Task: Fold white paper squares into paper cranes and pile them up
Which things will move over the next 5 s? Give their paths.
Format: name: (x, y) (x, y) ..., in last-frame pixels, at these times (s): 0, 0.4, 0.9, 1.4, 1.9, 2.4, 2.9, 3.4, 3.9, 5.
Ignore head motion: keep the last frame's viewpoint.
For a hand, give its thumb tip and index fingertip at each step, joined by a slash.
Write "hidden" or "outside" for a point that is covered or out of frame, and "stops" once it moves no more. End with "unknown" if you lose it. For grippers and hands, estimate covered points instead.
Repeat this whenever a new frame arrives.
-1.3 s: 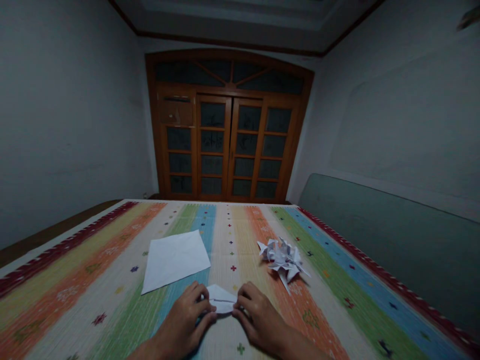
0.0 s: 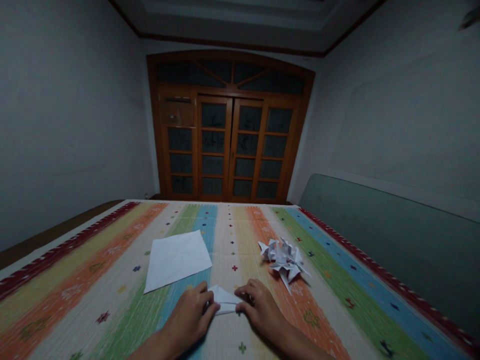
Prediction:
partly folded white paper crane: (225, 301) (226, 304) (226, 306) (226, 308) (226, 308) (226, 309) (225, 309) (224, 308) stops
left hand: (215, 305)/(213, 313) (213, 309)/(219, 308) (214, 306)/(222, 307) (215, 306)/(227, 304) (215, 306)/(227, 306) (214, 304)/(220, 310) (216, 309)/(220, 317) (215, 310)/(218, 315) (216, 302)/(218, 310) (212, 321)/(220, 302)
right hand: (241, 306)/(235, 298) (240, 307)/(233, 301) (242, 307)/(237, 303) (243, 304)/(239, 304) (242, 304)/(237, 306) (242, 307)/(235, 310) (237, 313)/(234, 319) (240, 310)/(232, 314) (238, 307)/(231, 310) (240, 309)/(240, 317)

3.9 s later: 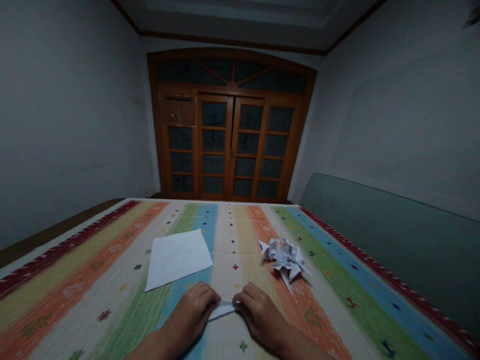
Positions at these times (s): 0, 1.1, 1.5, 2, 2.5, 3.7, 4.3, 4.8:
left hand: (217, 300)/(219, 309) (213, 319)/(220, 300) (208, 321)/(215, 300) (209, 324)/(217, 300) (206, 319)/(221, 308) unknown
right hand: (239, 306)/(231, 309) (240, 308)/(241, 315) (244, 307)/(247, 316) (245, 304)/(249, 312) (237, 319)/(233, 310) (233, 317)/(223, 318) (232, 310)/(228, 311) (232, 309)/(230, 289)

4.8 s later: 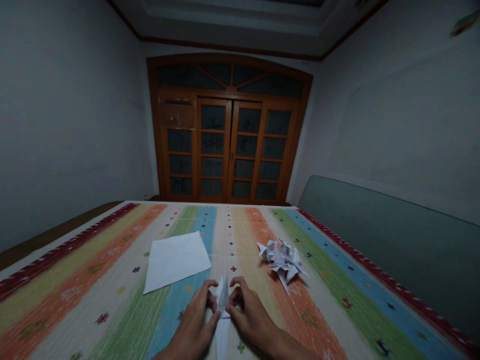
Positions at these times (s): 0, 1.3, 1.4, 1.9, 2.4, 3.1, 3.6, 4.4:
partly folded white paper crane: (223, 313) (222, 310) (223, 309) (223, 306) (226, 310) (225, 294) (225, 292) (225, 296)
left hand: (218, 310)/(218, 287) (214, 312)/(216, 295) (216, 311)/(218, 292) (217, 299)/(221, 299) (218, 310)/(226, 309) (224, 299)/(220, 307) (227, 302)/(216, 293) (221, 308)/(220, 304)
right hand: (231, 311)/(228, 291) (230, 317)/(228, 294) (228, 316)/(228, 294) (231, 304)/(227, 307) (238, 306)/(226, 303) (228, 301)/(228, 306) (222, 304)/(224, 305) (234, 302)/(232, 308)

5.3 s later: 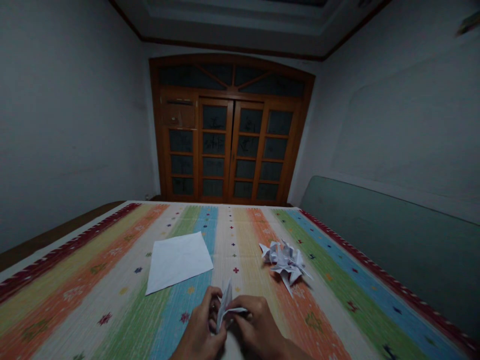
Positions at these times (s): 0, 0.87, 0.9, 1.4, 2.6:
left hand: (227, 322)/(226, 302) (235, 331)/(229, 298) (234, 331)/(228, 298) (226, 321)/(225, 294) (223, 318)/(223, 324)

